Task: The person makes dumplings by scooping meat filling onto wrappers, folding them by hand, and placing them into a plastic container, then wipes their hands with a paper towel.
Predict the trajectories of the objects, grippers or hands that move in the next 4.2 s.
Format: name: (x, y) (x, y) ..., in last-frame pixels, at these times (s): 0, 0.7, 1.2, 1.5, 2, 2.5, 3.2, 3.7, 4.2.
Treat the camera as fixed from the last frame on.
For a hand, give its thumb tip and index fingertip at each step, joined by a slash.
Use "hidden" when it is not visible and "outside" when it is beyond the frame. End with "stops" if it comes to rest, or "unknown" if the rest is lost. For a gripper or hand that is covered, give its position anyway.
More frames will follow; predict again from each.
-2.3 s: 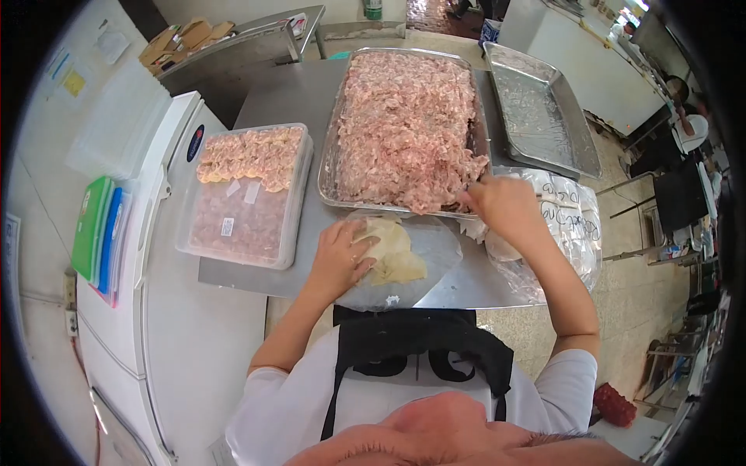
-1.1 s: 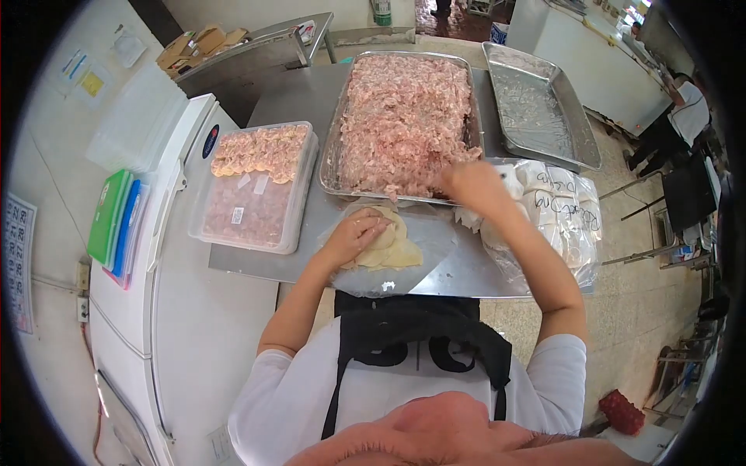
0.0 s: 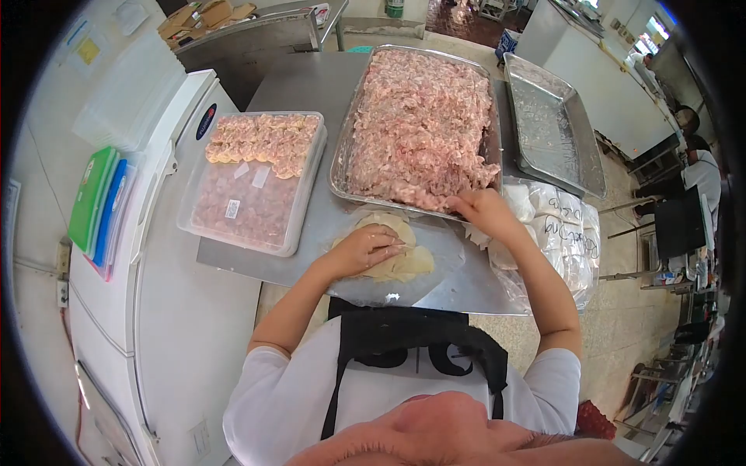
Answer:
flat wooden spatula: (448, 204) (475, 196) (477, 195) (475, 192) (480, 183) (480, 183) (447, 178) (441, 185) (463, 211)
round dumpling wrapper: hidden (408, 265) (405, 260) (400, 241) (412, 236) (418, 191) (406, 167) (392, 154) (429, 181)
left hand: (397, 252)/(400, 243) (420, 239)/(418, 238) (413, 256)/(414, 250) (387, 216)/(389, 211) (404, 182)/(418, 188) (421, 173)/(426, 166) (358, 128)/(394, 119) (363, 122)/(395, 123) (444, 203)/(446, 165)
right hand: (452, 200)/(463, 207) (474, 188)/(468, 200) (473, 181)/(464, 193) (473, 181)/(462, 194) (484, 173)/(469, 186) (486, 173)/(471, 186) (468, 201)/(469, 185) (473, 202)/(473, 184) (491, 230)/(488, 214)

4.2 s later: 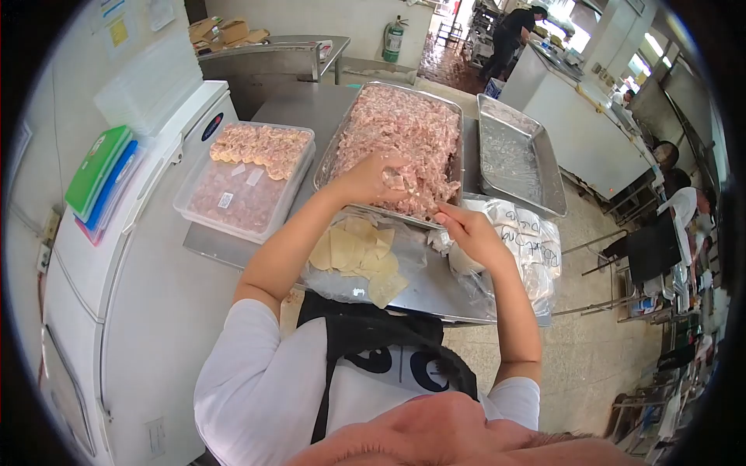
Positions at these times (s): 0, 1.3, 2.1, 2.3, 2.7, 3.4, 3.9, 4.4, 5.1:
flat wooden spatula: (420, 202) (398, 184) (401, 185) (389, 184) (407, 172) (420, 153) (438, 176) (436, 217) (427, 219)
round dumpling wrapper: (393, 178) (372, 176) (375, 182) (365, 176) (323, 155) (261, 165) hidden hidden hidden
round dumpling wrapper: hidden hidden hidden hidden hidden hidden hidden (401, 266) (374, 248)
left hand: (404, 195)/(408, 168) (386, 190)/(383, 168) (385, 198)/(383, 171) (374, 189)/(371, 162) (339, 168)/(331, 143) (266, 174)/(256, 143) (355, 227)/(358, 216) (385, 268)/(384, 264) (367, 252)/(373, 241)
right hand: (443, 215)/(441, 207) (431, 200)/(433, 190) (435, 199)/(437, 187) (421, 195)/(421, 183) (415, 183)/(413, 174) (428, 176)/(418, 181) (434, 176)/(437, 174) (464, 210)/(468, 215) (437, 215)/(453, 221)

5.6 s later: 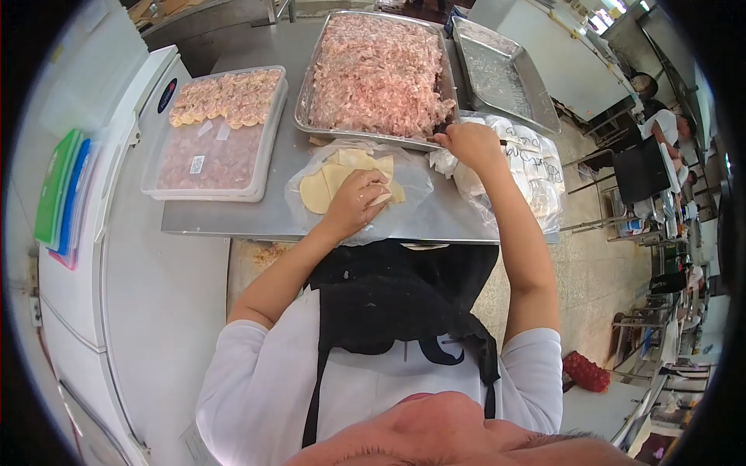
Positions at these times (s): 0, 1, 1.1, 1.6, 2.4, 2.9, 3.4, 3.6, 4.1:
flat wooden spatula: (427, 140) (428, 139) (427, 139) (428, 139) (430, 138) (368, 78) (403, 68) (416, 114) (425, 129)
round dumpling wrapper: (380, 197) (381, 195) (381, 196) (372, 180) (346, 150) (274, 77) (279, 92) (295, 94) (312, 101)
left hand: (387, 198)/(386, 187) (389, 193)/(385, 186) (389, 193)/(385, 186) (378, 179)/(378, 174) (337, 136)/(344, 129) (268, 67)/(273, 58) (271, 82)/(277, 73) (286, 82)/(293, 73) (305, 90)/(309, 80)
right hand: (439, 134)/(456, 138) (439, 133)/(456, 138) (439, 133)/(455, 138) (439, 134)/(455, 140) (444, 134)/(461, 139) (390, 77)/(395, 77) (420, 66)/(430, 66) (422, 120)/(429, 122) (446, 125)/(463, 126)

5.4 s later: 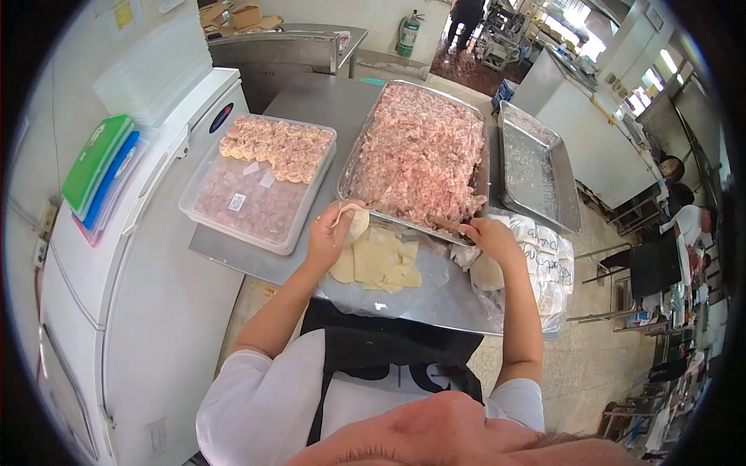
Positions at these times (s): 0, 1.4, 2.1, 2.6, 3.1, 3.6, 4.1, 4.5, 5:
flat wooden spatula: (448, 224) (440, 224) (451, 183) (459, 183) (463, 212) (434, 192) (443, 192) (449, 193) (439, 189)
round dumpling wrapper: (357, 223) (361, 183) (419, 176) (408, 165) (374, 157) (383, 166) (408, 168) (416, 180) (403, 174)
left hand: (351, 209)/(359, 204) (351, 173)/(356, 165) (396, 150)/(420, 147) (374, 141)/(405, 141) (345, 140)/(371, 134) (364, 147)/(381, 143) (384, 135)/(407, 144) (427, 193)/(434, 142) (413, 185)/(407, 174)
right hand: (463, 223)/(476, 232) (450, 222)/(462, 231) (459, 193)/(457, 190) (476, 201)/(477, 186) (466, 206)/(476, 207) (452, 200)/(454, 210) (465, 209)/(466, 194) (480, 217)/(477, 205) (453, 210)/(456, 195)

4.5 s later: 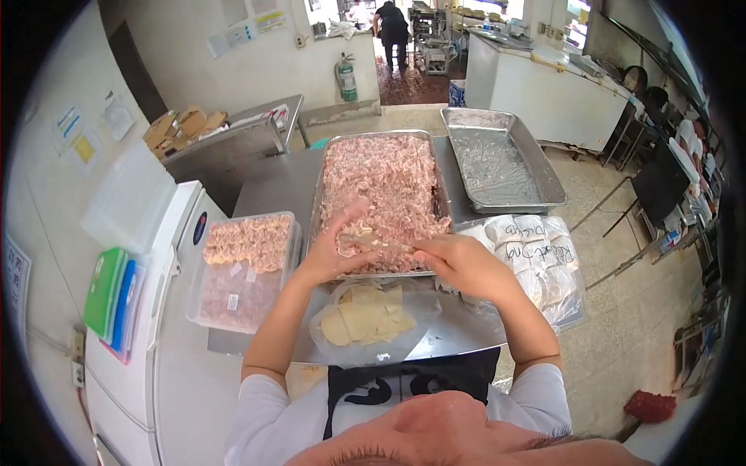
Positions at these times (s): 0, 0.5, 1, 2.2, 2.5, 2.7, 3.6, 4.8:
flat wooden spatula: (382, 243) (388, 235) (389, 239) (366, 244) (393, 217) (393, 208) (445, 226) (420, 267)
round dumpling wrapper: (353, 241) (354, 234) (357, 237) (339, 242) (229, 245) (227, 267) hidden hidden
left hand: (369, 248)/(356, 200) (366, 241)/(359, 231) (368, 252)/(365, 225) (359, 256)/(349, 236) (241, 255)/(229, 241) (232, 270)/(216, 250) (329, 296)/(330, 272) (398, 318)/(397, 310)
right hand: (419, 254)/(417, 242) (410, 248)/(408, 233) (419, 249)/(417, 234) (400, 258)/(399, 244) (408, 231)/(399, 236) (411, 228)/(401, 234) (458, 213)/(470, 209) (426, 267)/(438, 262)

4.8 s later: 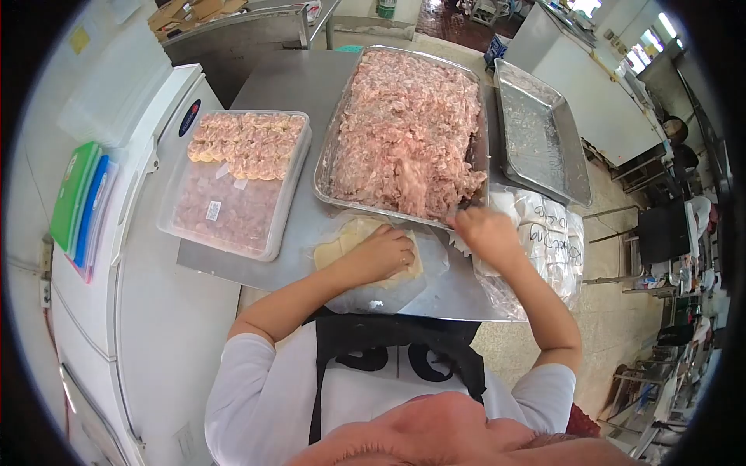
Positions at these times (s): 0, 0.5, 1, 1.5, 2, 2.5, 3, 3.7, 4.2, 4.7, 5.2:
flat wooden spatula: (448, 220) (438, 214) (452, 219) (450, 214) (413, 153) (415, 179) (432, 197) (459, 209) (406, 195) (400, 195) (423, 186)
round dumpling wrapper: (402, 259) (381, 253) (381, 257) (344, 197) (394, 154) (367, 166) (375, 179) (366, 182) (365, 185) (376, 185) (378, 189)
left hand: (405, 267)/(406, 259) (388, 238)/(386, 235) (387, 242)/(399, 242) (329, 175)/(346, 165) (360, 121)/(392, 116) (325, 125)/(371, 127) (392, 181)/(389, 124) (379, 211)/(377, 160) (387, 203)/(382, 184) (398, 206)/(400, 169) (397, 208)/(390, 174)
right hand: (454, 222)/(468, 221) (441, 214)/(456, 216) (454, 219)/(470, 224) (449, 216)/(464, 219) (430, 172)/(423, 164) (457, 202)/(453, 183) (462, 207)/(456, 197) (467, 207)/(462, 199) (452, 213)/(451, 196) (445, 216)/(440, 201) (469, 206)/(466, 196)

